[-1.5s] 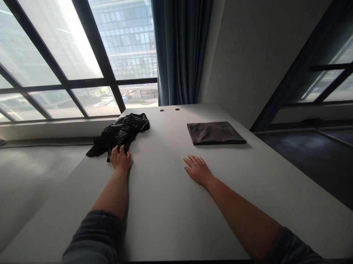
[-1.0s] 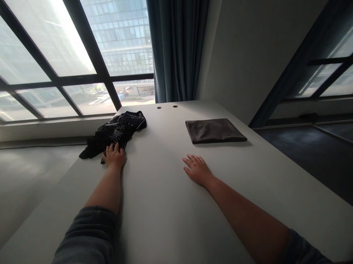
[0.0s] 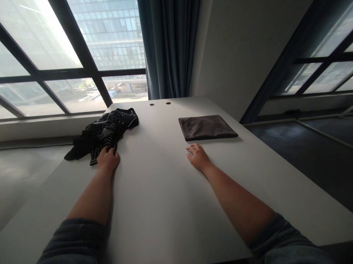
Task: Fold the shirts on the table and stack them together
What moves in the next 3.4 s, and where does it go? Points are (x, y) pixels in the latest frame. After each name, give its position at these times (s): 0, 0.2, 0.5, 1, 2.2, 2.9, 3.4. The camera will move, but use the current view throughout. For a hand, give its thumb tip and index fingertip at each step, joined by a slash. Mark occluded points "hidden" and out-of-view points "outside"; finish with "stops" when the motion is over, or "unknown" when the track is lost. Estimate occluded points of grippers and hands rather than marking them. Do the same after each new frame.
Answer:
left hand: (116, 152)/(114, 148) (118, 153)/(115, 148) (116, 150)/(111, 147) (119, 152)/(114, 148) (135, 155)/(134, 149) stops
right hand: (188, 154)/(186, 149) (190, 150)/(188, 146) (190, 150)/(188, 147) (190, 150)/(188, 147) (187, 141)/(187, 136) (188, 140)/(187, 138) (190, 138)/(185, 131)

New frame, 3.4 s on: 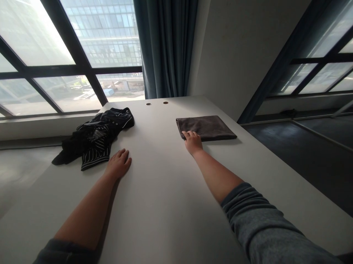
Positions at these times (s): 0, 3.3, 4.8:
black polo shirt: (76, 144) (95, 167) (92, 165)
left hand: (130, 158)/(128, 151) (86, 156)/(73, 153) (94, 114)/(98, 115)
right hand: (187, 140)/(183, 132) (174, 160)/(169, 154) (172, 162)/(167, 156)

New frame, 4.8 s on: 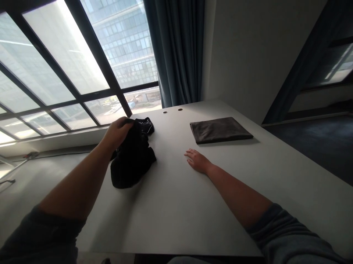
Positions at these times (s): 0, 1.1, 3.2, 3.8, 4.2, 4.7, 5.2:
black polo shirt: (131, 156) (150, 176) (161, 185) (158, 188) (151, 184) (155, 198) (166, 205)
left hand: (132, 123)/(133, 124) (152, 193)/(149, 183) (133, 146)/(125, 140) (200, 227)/(192, 195) (172, 198)/(171, 184) (150, 181)/(152, 184) (141, 186)/(140, 164)
right hand: (188, 160)/(183, 155) (186, 178)/(182, 178) (222, 186)/(207, 186) (195, 183)/(188, 179) (200, 186)/(187, 178) (191, 175)/(193, 174) (194, 174)/(184, 160)

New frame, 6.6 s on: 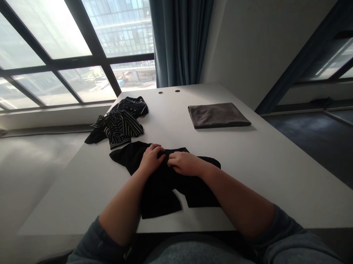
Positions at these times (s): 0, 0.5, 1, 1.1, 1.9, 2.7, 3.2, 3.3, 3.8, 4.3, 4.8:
black polo shirt: (167, 178) (168, 178) (168, 179) (168, 179) (169, 179) (169, 178) (170, 178) (170, 179) (175, 172) (176, 171) (173, 176)
left hand: (163, 155)/(165, 151) (168, 157)/(168, 158) (168, 158)/(169, 159) (168, 159)/(169, 160) (169, 157)/(169, 159) (170, 158)/(169, 158) (168, 156)/(169, 155) (169, 156)/(170, 155) (161, 161)/(165, 156) (160, 157)/(161, 156) (168, 162)/(169, 161)
right hand: (173, 167)/(170, 169) (176, 156)/(173, 157) (173, 156)/(170, 158) (173, 157)/(170, 158) (175, 156)/(173, 157) (174, 158)/(170, 157) (172, 156)/(170, 157) (172, 156)/(171, 157) (193, 141)/(193, 141) (198, 151)/(191, 155) (176, 161)/(175, 162)

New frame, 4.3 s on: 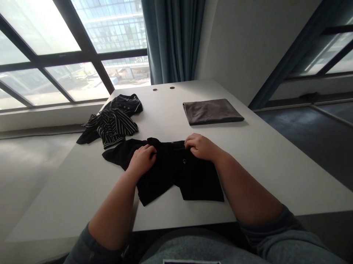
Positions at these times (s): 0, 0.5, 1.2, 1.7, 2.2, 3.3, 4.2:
left hand: (155, 155)/(156, 154) (163, 159)/(164, 158) (165, 156)/(168, 155) (168, 165)/(167, 166) (161, 159)/(162, 159) (163, 160)/(166, 158) (153, 155)/(151, 154)
right hand: (193, 148)/(185, 152) (171, 159)/(170, 159) (171, 154)/(169, 153) (178, 153)/(175, 152) (187, 149)/(183, 150) (189, 152)/(183, 151) (195, 152)/(193, 152)

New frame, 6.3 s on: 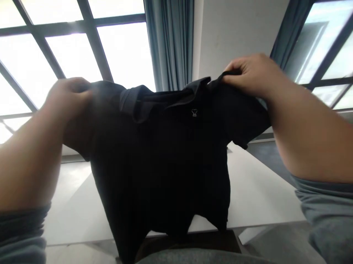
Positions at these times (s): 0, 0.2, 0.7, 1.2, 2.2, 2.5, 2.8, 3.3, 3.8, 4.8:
black polo shirt: (163, 161) (165, 185) (172, 201) stops
left hand: (94, 88)/(89, 90) (125, 121)/(124, 121) (143, 148)/(143, 145) (152, 176)/(154, 169) (156, 206)/(161, 192) (155, 206)/(161, 191) (155, 206)/(161, 191) (154, 205)/(161, 190) (153, 205)/(161, 189) (145, 154)/(138, 152)
right hand: (216, 74)/(223, 78) (194, 113)/(195, 113) (186, 144)/(184, 142) (183, 167)/(181, 160) (194, 180)/(191, 171) (205, 158)/(202, 153) (202, 150)/(200, 143) (200, 147)/(198, 142) (204, 141)/(204, 138) (189, 156)/(192, 155)

